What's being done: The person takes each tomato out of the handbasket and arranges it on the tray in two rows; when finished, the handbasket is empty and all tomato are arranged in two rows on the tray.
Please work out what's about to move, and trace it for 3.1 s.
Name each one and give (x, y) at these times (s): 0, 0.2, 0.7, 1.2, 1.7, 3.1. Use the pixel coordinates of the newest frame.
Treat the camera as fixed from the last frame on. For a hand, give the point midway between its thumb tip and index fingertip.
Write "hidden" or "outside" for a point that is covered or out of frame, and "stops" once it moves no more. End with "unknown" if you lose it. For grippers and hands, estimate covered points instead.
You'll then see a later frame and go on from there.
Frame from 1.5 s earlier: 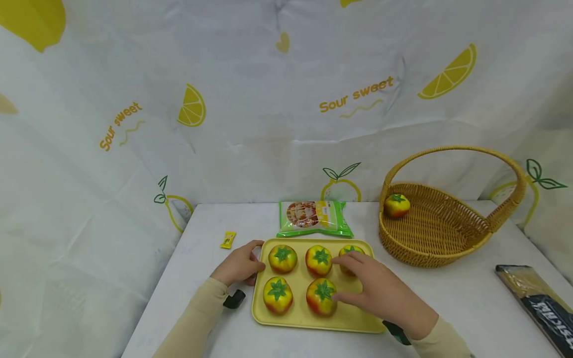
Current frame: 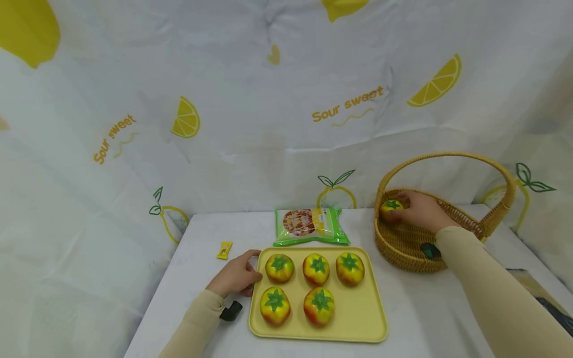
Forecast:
yellow-red tomato with green stem: (391, 211) (391, 211) (391, 211) (394, 210) (396, 229) (360, 306)
right hand: (400, 205) (401, 206) (398, 207) (399, 207) (401, 226) (364, 307)

